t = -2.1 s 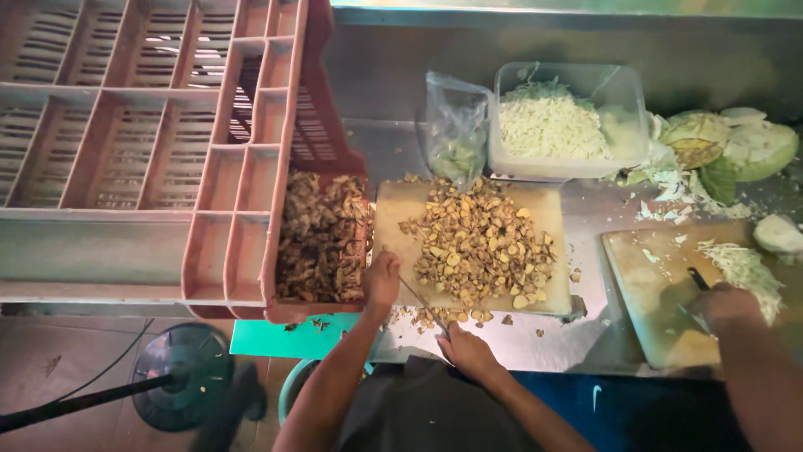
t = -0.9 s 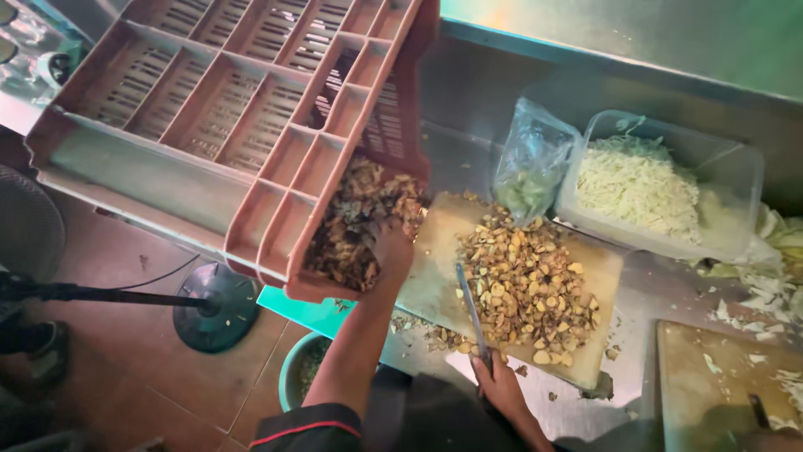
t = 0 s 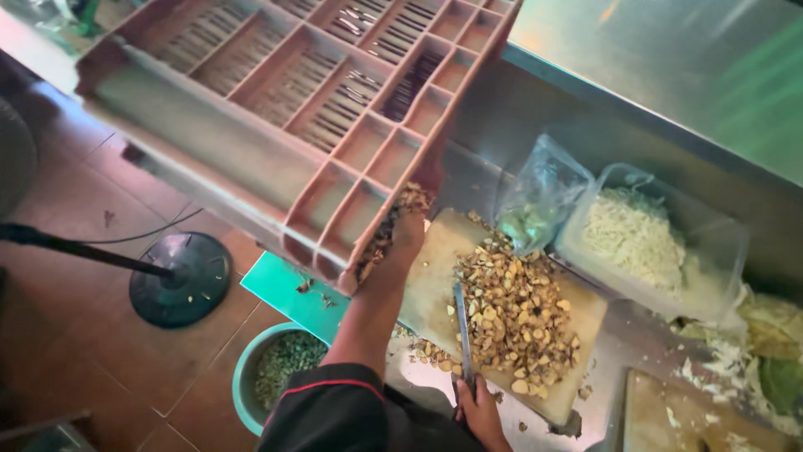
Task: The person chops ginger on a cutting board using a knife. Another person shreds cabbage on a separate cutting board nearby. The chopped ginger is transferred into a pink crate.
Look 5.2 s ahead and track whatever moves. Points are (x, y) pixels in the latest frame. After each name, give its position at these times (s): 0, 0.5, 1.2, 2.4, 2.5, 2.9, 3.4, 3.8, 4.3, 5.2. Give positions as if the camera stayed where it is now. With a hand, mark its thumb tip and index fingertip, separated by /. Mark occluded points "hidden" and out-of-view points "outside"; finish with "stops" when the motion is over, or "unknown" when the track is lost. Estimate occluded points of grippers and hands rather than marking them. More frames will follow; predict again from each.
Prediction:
kitchen knife with dark handle: (464, 342) (465, 345) (468, 341) (472, 350) (473, 357) (472, 355) (464, 363) (459, 361) (458, 333) (460, 353)
handful of ginger root pieces: hidden hidden (411, 292) (426, 323) (438, 315) (447, 309) (444, 302) stops
left hand: (427, 223)/(417, 211) (426, 208)/(415, 195) (428, 299)/(426, 290) (439, 352)/(441, 337) (445, 343)/(450, 324) (445, 331)/(458, 324) (449, 330)/(457, 320) (436, 333)/(453, 320) (447, 317)/(455, 315) (442, 333)/(459, 325)
right hand: (460, 381)/(463, 387) (455, 382)/(457, 374) (464, 380)/(464, 385) (458, 369)/(465, 372) (459, 375)/(465, 381) (461, 393)/(471, 398) (451, 405)/(466, 407) (449, 390)/(463, 389) (447, 385)/(460, 384) (452, 394)/(459, 402)

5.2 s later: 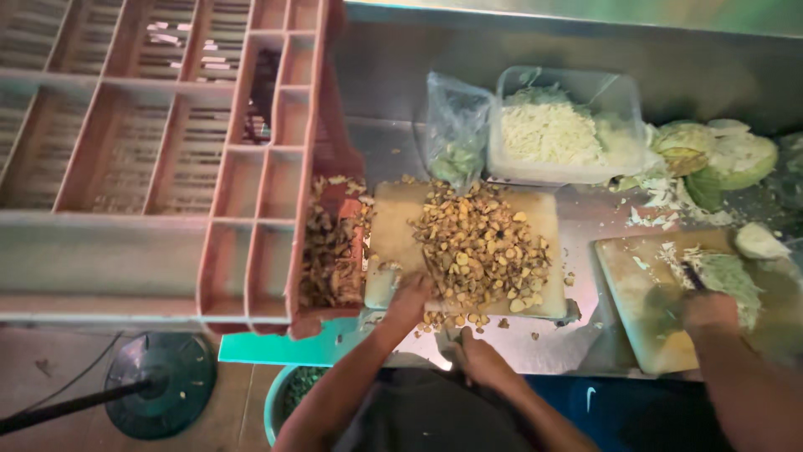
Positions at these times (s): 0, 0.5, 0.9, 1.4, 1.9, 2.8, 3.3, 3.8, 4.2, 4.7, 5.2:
kitchen knife with dark handle: (443, 308) (434, 305) (441, 303) (445, 323) (438, 307) (428, 290) (435, 296) (434, 308) (436, 295) (442, 330) (422, 288)
left hand: (419, 299)/(430, 283) (420, 294)/(423, 284) (421, 287)/(417, 272) (418, 287)/(416, 279) (405, 300)/(414, 286) (411, 291)/(410, 274) (413, 285)/(412, 277) (418, 290)/(416, 274) (413, 290)/(422, 284) (408, 281)/(414, 279) (408, 282)/(415, 281)
right hand: (454, 347)/(463, 349) (442, 343)/(455, 338) (446, 339)/(447, 328) (443, 336)/(444, 342) (457, 348)/(464, 343) (445, 340)/(455, 331) (447, 341)/(456, 337) (438, 341)/(447, 335) (437, 336)/(445, 334) (448, 348)/(460, 339) (442, 334)/(455, 326)

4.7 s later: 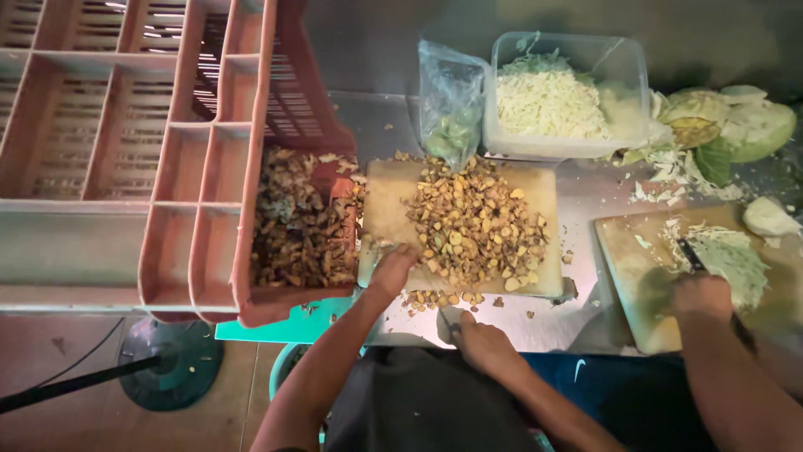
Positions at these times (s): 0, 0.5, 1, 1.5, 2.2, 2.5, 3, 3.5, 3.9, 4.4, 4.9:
kitchen knife with dark handle: (443, 309) (424, 267) (433, 274) (432, 282) (440, 273) (435, 277) (425, 281) (425, 277) (428, 279) (422, 286) (408, 269)
handful of ginger root pieces: (391, 249) (391, 245) (389, 247) (391, 250) (378, 240) (393, 242) (405, 263) stops
left hand: (408, 261)/(415, 258) (408, 261)/(415, 260) (413, 264)/(417, 258) (412, 268)/(414, 263) (381, 257)/(386, 239) (401, 250)/(401, 246) (405, 274)/(414, 268) (407, 272)/(412, 264) (405, 273)/(412, 268) (406, 274)/(409, 267) (398, 276)/(407, 272)
right hand: (448, 326)/(461, 318) (443, 313)/(457, 305) (441, 320)/(451, 309) (441, 324)/(451, 314) (443, 324)/(455, 322) (444, 321)/(456, 315) (438, 330)/(451, 322) (434, 323)/(443, 313) (434, 324)/(445, 317) (426, 325)/(438, 312) (424, 322)/(439, 310)

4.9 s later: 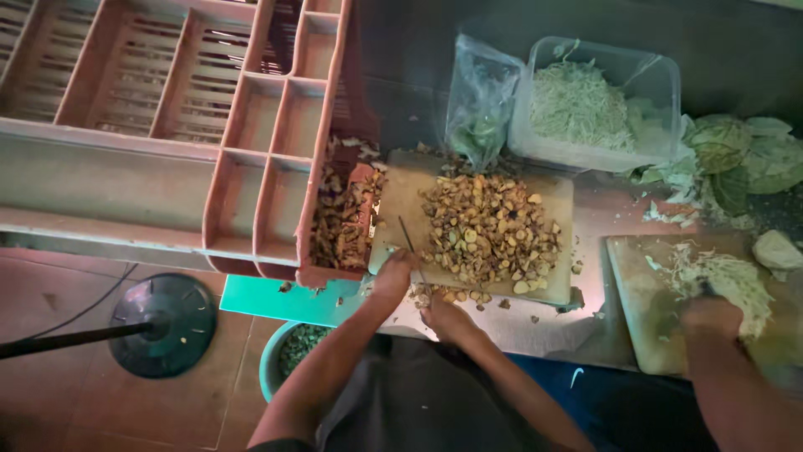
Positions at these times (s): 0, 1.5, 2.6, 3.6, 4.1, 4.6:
kitchen knife with dark handle: (417, 264) (444, 270) (428, 271) (412, 265) (425, 285) (420, 264)
handful of ginger root pieces: (409, 256) (392, 246) (411, 255) (406, 255) (407, 260) (411, 261)
left hand: (407, 269)/(415, 266) (395, 260)/(403, 247) (412, 267)/(417, 262) stops
right hand: (428, 318)/(442, 308) (440, 316)/(449, 318) (434, 321)/(443, 320) (423, 311)/(432, 305) (432, 328)/(446, 321) (490, 203)/(450, 224)

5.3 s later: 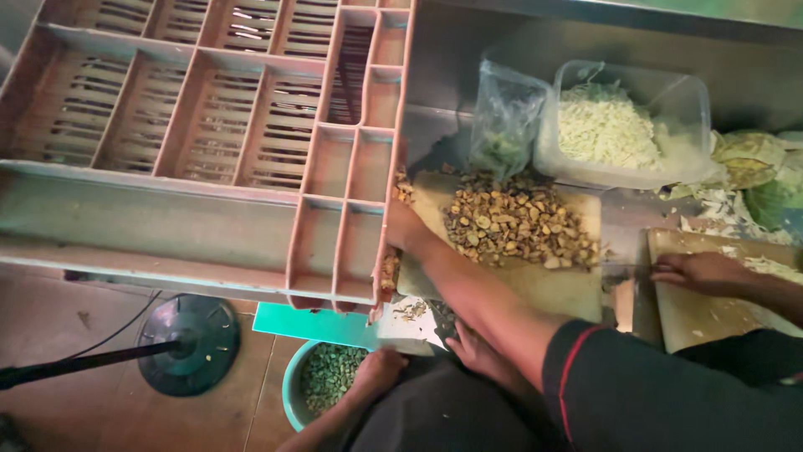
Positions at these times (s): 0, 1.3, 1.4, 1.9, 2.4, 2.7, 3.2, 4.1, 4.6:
kitchen knife with dark handle: hidden (455, 311) (457, 310) (462, 301) (453, 301) (446, 294) (447, 296) (457, 304) (450, 308)
small ginger root piece: hidden hidden hidden (419, 264) (436, 267) stops
left hand: (405, 362)/(395, 365) (389, 259)/(381, 242) (391, 257)/(381, 245) (416, 277)/(415, 273) (433, 283)/(437, 275) (434, 281)/(438, 279) (435, 278)/(440, 274) (436, 281)/(446, 273) (434, 282)/(441, 282)
right hand: (363, 222)/(358, 208) (554, 322)/(553, 323) (525, 333)/(530, 327) (459, 334)/(472, 329) (455, 352)/(471, 347) (448, 335)/(460, 331) (452, 343)/(464, 338) (465, 353)/(476, 349) (515, 322)/(517, 324)

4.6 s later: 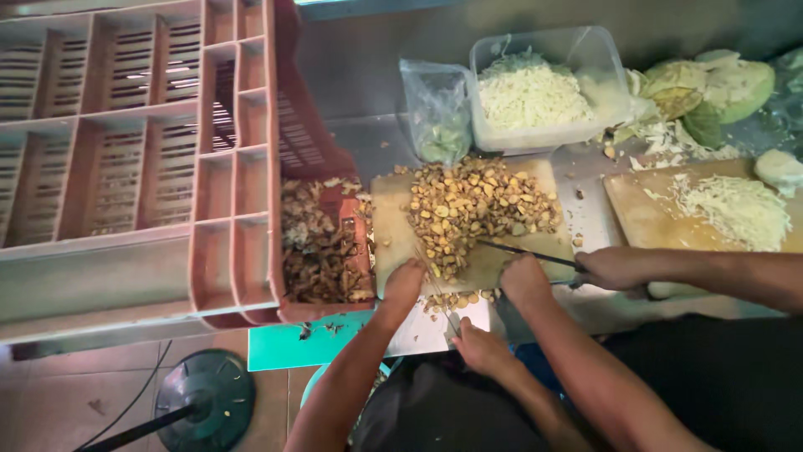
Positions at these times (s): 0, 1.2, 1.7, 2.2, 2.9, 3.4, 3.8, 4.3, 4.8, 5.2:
kitchen knife with dark handle: (440, 296) (431, 265) (430, 267) (428, 274) (435, 279) (437, 289) (445, 282) (440, 278) (436, 274) (432, 271)
small ginger root piece: hidden hidden hidden hidden hidden (352, 290) (422, 262) (427, 264) (431, 267) (426, 273)
left hand: (417, 275)/(424, 273) (412, 268)/(415, 265) (411, 275)/(416, 272) (412, 290)/(420, 279) (397, 282)/(400, 277) (375, 299)/(375, 293) (426, 271)/(425, 262) (423, 280)/(428, 275) stops
right hand: (504, 292)/(508, 294) (511, 277)/(513, 273) (487, 285)/(477, 276) (504, 298)/(499, 287) (487, 293)/(487, 285) (500, 300)/(499, 288) (503, 297)/(503, 288) (420, 234)/(415, 221) (349, 275)/(350, 272) (338, 272)/(340, 270)

